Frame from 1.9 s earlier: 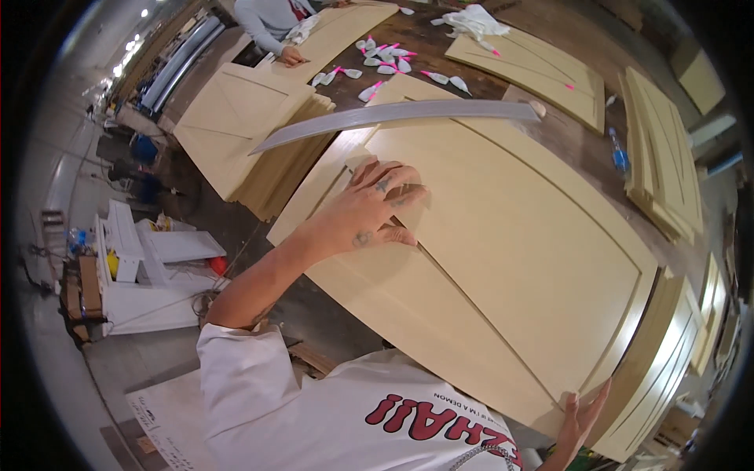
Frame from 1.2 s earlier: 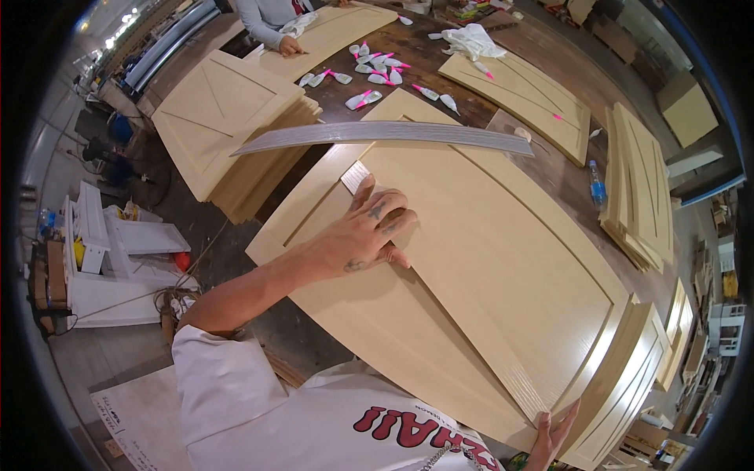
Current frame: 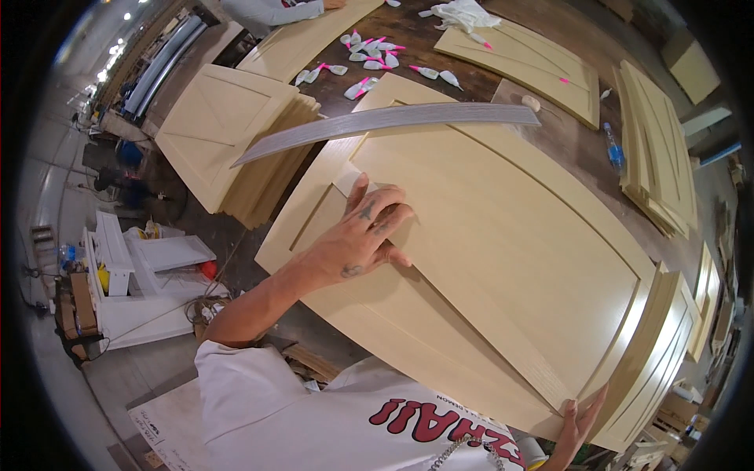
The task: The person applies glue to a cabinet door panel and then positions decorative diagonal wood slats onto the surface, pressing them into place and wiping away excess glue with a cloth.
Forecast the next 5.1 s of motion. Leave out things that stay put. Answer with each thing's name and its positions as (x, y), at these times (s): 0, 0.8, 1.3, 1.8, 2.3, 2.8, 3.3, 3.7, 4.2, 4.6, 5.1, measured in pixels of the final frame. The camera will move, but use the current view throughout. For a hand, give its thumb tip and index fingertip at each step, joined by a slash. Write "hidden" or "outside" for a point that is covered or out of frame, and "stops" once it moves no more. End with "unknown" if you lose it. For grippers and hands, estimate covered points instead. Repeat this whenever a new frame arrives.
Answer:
thin wood slat with angled ends: (465, 300) (462, 307) (482, 331) (497, 343) (490, 339) (429, 266) stops
white glue bottle: hidden hidden hidden hidden (595, 313) (634, 316) (690, 319) (475, 226) (393, 174) (381, 177) (385, 183)
left hand: (405, 266)/(409, 214) (401, 264)/(406, 213) (400, 287)/(411, 215) (481, 424)/(513, 366) (473, 392)/(487, 333) (389, 278)/(384, 228) (348, 229)/(342, 172) (357, 264)/(352, 195) (361, 266)/(353, 205) (363, 268)/(352, 204) (351, 240)/(346, 193)
right hand: (573, 400)/(605, 384) (572, 401)/(603, 383) (562, 410)/(595, 389) (581, 399)/(594, 378) (560, 371)/(564, 369) (582, 315)/(583, 313) (684, 322)/(688, 310) (480, 239)/(481, 225) (407, 194)/(407, 180) (398, 200)/(398, 183) (404, 208)/(407, 198)

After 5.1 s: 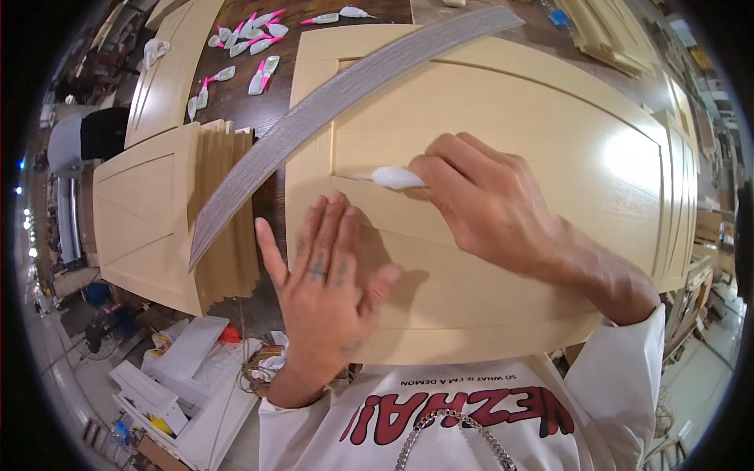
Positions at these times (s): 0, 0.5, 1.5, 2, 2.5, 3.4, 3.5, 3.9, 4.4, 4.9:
thin wood slat with grey backing: (328, 100) (340, 81) (135, 120) (561, 260) (598, 247) (579, 125) (579, 124) (577, 122) (569, 123) (563, 126)
white glue bottle: (401, 178) (453, 135) (412, 54) (419, 43) stops
left hand: (394, 267)/(348, 213) (249, 182)/(218, 147) (191, 330)/(209, 287) (383, 400)/(409, 361) (579, 295)/(617, 250) (553, 155)/(563, 115) (556, 148)/(564, 109) (557, 144)/(565, 105) (545, 151)/(550, 114) (545, 161)/(553, 124)
right hand: (436, 193)/(435, 180) (465, 149)/(456, 146) (440, 83)/(447, 44) (643, 232)/(646, 212) (643, 253)/(652, 223) (664, 167)/(660, 146) (661, 165)/(657, 145) (663, 167)/(663, 146) (659, 162)/(658, 143) (656, 138)/(641, 139)

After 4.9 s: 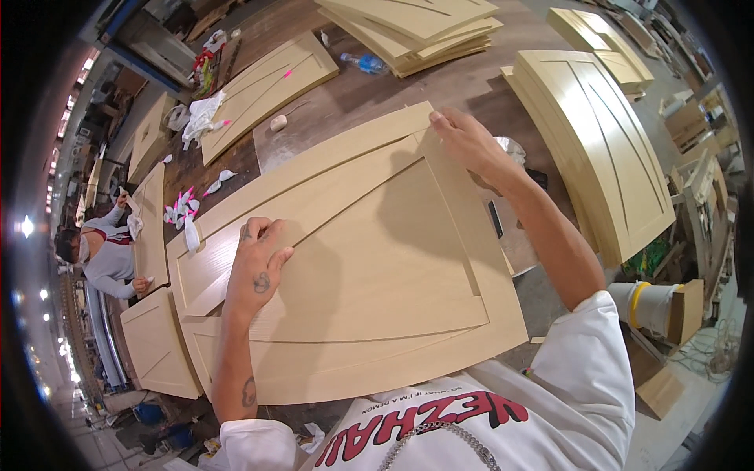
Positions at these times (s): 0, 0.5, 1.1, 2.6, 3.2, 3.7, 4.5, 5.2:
thin wood slat with grey backing: (306, 210) (303, 213) (304, 219) (298, 232) (301, 237) (298, 241) (295, 245) (294, 246)
left hand: (287, 254)/(279, 224) (290, 252)/(283, 223) (297, 249)/(291, 224) (250, 286)/(228, 274) (250, 290)/(228, 277) (243, 307)/(221, 287) (246, 336)/(210, 310) (248, 344)/(209, 311)
right hand: (433, 116)/(439, 128) (419, 120)/(425, 127) (413, 141)/(427, 123) (423, 133)/(458, 108) (426, 131)/(458, 108) (434, 131)/(470, 104) (432, 130)/(456, 114) (430, 132)/(457, 111)

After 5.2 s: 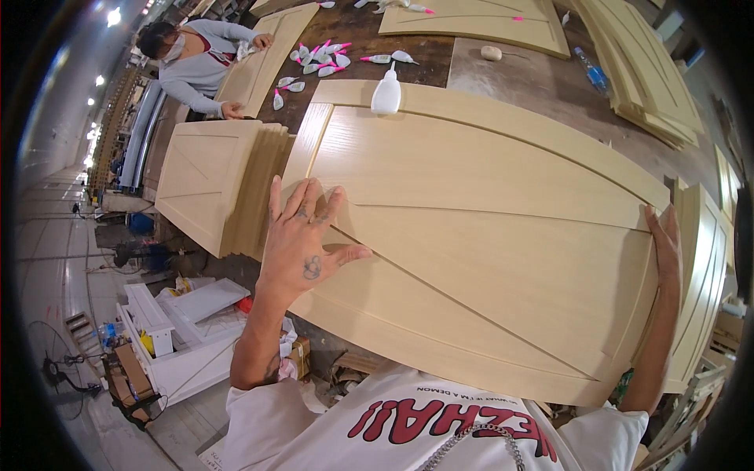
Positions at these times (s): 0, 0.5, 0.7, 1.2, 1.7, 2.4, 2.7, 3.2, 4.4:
left hand: (364, 256)/(338, 190) (353, 246)/(325, 190) (352, 244)/(326, 189) (371, 249)/(336, 189) (376, 250)/(341, 187) stops

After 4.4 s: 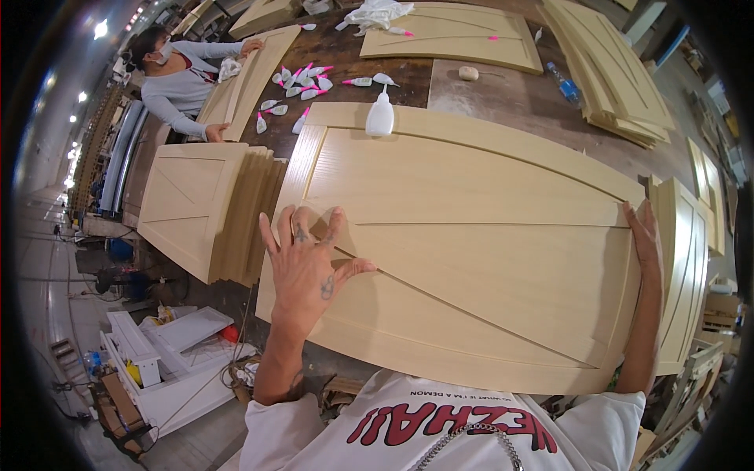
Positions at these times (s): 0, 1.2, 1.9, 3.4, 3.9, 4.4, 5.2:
light wood cabinet door panel: (475, 241) (475, 241) (475, 241) (475, 241) (458, 215) (453, 218) (467, 241)
thin wood slat with grey backing: (489, 210) (479, 189) stops
crumpled white cloth: hidden (610, 238) (631, 194) (389, 186) (348, 188) (331, 195) (354, 189)
left hand: (374, 267)/(335, 211) (313, 248)/(298, 203) (307, 243)/(295, 206) (277, 221)/(248, 203) (295, 217)/(288, 207) (284, 224)/(287, 225) (278, 215)/(280, 220)
right hand: (626, 205)/(644, 201) (614, 229)/(628, 213) (625, 216)/(623, 199) (404, 208)/(378, 195) (363, 207)/(343, 198) (342, 207)/(329, 202) (357, 203)/(348, 197)

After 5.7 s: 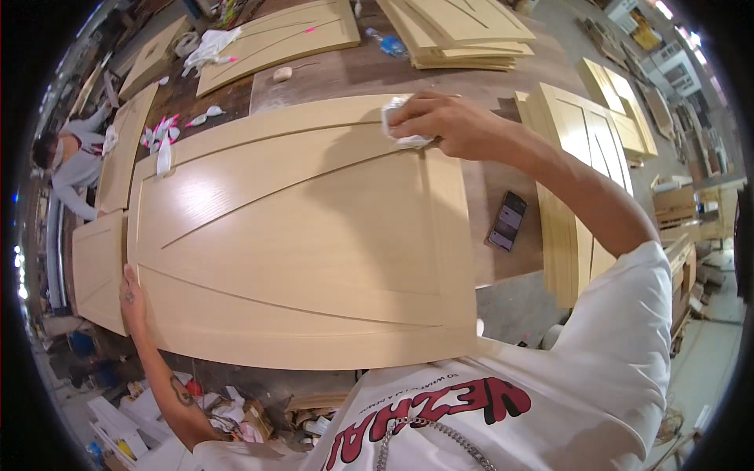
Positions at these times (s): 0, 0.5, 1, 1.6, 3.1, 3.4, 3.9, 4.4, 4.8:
light wood cabinet door panel: (289, 230) (290, 242) (266, 228) (300, 210) (271, 237) (296, 237) (287, 233) (248, 219) (230, 222)
crumpled white cloth: (404, 122) (384, 137) (196, 216) (188, 210) (488, 255) (450, 292) (372, 285) (249, 256) (186, 241)
left hand: (128, 269)/(132, 270) (130, 279)/(131, 276) (139, 263)/(150, 274) (146, 262)/(145, 251) (185, 319)/(170, 316) (195, 323)/(189, 322) (200, 314)/(188, 310) (212, 298)/(188, 300) (156, 290)/(145, 292)
right hand: (429, 135)/(399, 130) (403, 142)/(375, 139) (209, 215)/(193, 219) (167, 255)/(165, 251) (500, 268)/(499, 235) (474, 308)/(442, 310) (390, 293)/(366, 297) (250, 256)/(242, 262) (188, 243)/(182, 242)

